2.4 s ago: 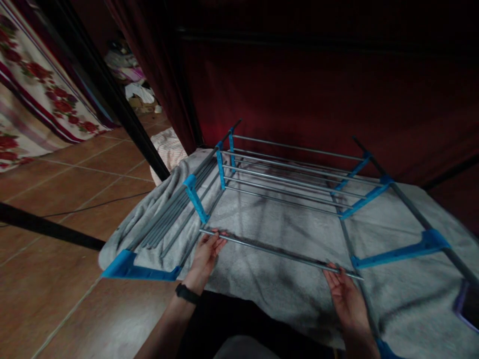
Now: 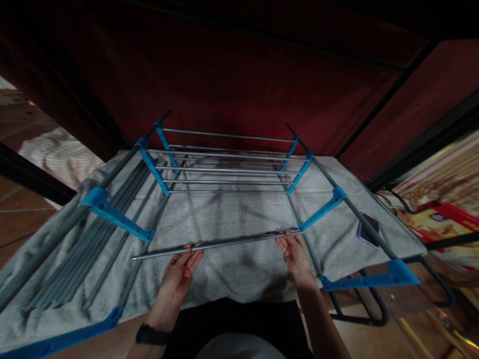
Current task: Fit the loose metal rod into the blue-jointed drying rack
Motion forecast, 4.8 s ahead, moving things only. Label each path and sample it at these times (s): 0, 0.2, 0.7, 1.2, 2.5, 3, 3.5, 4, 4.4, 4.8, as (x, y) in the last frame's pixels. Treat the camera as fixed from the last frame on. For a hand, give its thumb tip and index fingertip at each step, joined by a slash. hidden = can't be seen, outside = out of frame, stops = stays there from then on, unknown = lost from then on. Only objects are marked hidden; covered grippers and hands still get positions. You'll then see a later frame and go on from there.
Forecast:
loose grey metal rod: (228, 242) (224, 244) (226, 245) (224, 245) (236, 246) (236, 246) (238, 244) stops
left hand: (192, 251)/(185, 254) (197, 252)/(191, 253) (195, 251)/(188, 255) (194, 250)/(188, 254) (193, 251)/(187, 252) (170, 264)/(170, 252) (156, 261)/(139, 256) (152, 263)/(133, 261) (149, 264)/(130, 263) (158, 267)/(140, 257)
right hand: (287, 233)/(290, 238) (283, 234)/(285, 237) (285, 236)/(288, 241) (286, 238)/(289, 242) (283, 244)/(284, 244) stops

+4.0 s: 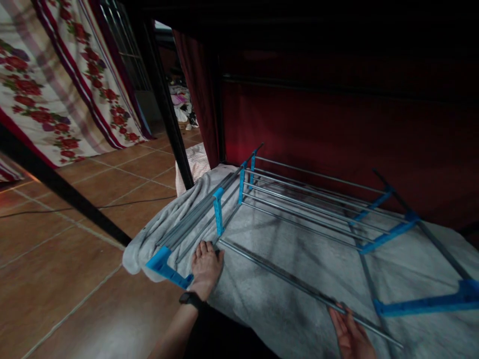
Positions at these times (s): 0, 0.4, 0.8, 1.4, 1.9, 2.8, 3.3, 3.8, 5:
loose grey metal rod: (287, 277) (289, 277) (291, 279) (281, 272) (281, 273) (280, 276) (273, 237) (287, 236) (272, 275)
left hand: (218, 252)/(208, 243) (217, 251)/(206, 243) (224, 257)/(215, 243) (236, 258)/(232, 259) (234, 257)/(232, 259) (271, 269)/(266, 265) (292, 259)/(292, 250) (280, 249)/(283, 241) (261, 274)/(266, 272)
right hand: (348, 311)/(343, 312) (348, 313)/(345, 314) (350, 311)/(347, 311) (345, 294)/(341, 299) (364, 303)/(358, 303) (361, 323)/(361, 320) (310, 307)/(307, 301) (351, 296)/(340, 288) (353, 293)/(355, 306)

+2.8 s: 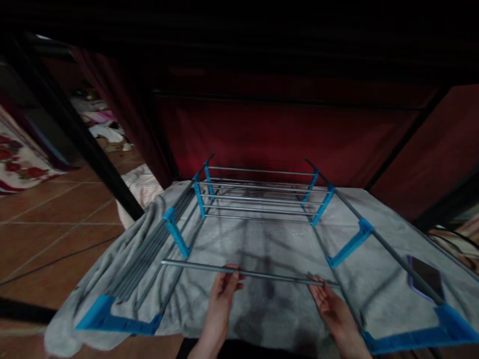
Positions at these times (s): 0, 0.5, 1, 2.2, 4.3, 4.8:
loose grey metal rod: (253, 274) (238, 241) (247, 235) (246, 277) (254, 272) (251, 271)
left hand: (239, 272)/(237, 270) (252, 254)/(255, 246) (242, 249)/(245, 241) (237, 281)/(242, 277) (192, 269)/(186, 269) unknown
right hand: (322, 283)/(323, 281) (282, 290)/(280, 286) (304, 265)/(299, 262) (309, 262)/(313, 271) unknown

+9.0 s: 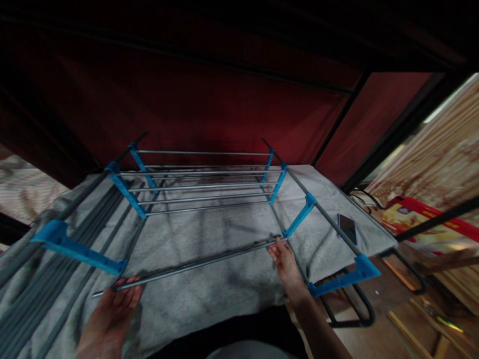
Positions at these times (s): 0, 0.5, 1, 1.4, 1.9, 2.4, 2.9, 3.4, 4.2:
loose grey metal rod: (213, 259) (214, 260) (212, 260) (218, 264) (212, 265) (211, 265) (215, 264) (208, 249) (196, 230)
right hand: (277, 239)/(281, 246) (274, 238)/(279, 240) (276, 239)/(280, 242) (283, 248)/(285, 248) (274, 250)/(275, 249) (275, 251)/(276, 250) (278, 252)/(278, 251) (270, 257)/(269, 251) (248, 261)/(248, 255)

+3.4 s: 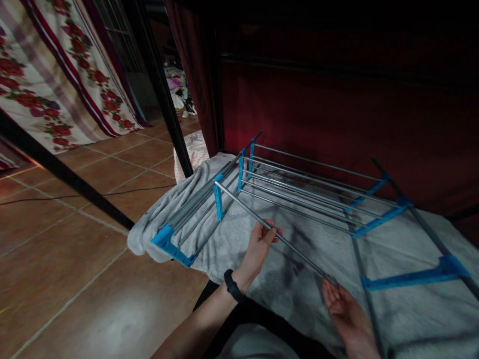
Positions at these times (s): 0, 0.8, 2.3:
loose grey metal rod: (281, 237) (295, 216) (269, 249)
left hand: (279, 228)/(274, 226) (293, 223)/(300, 216) (255, 248)/(263, 247)
right hand: (335, 288)/(337, 281) (316, 273)/(316, 268) (329, 267)/(330, 266)

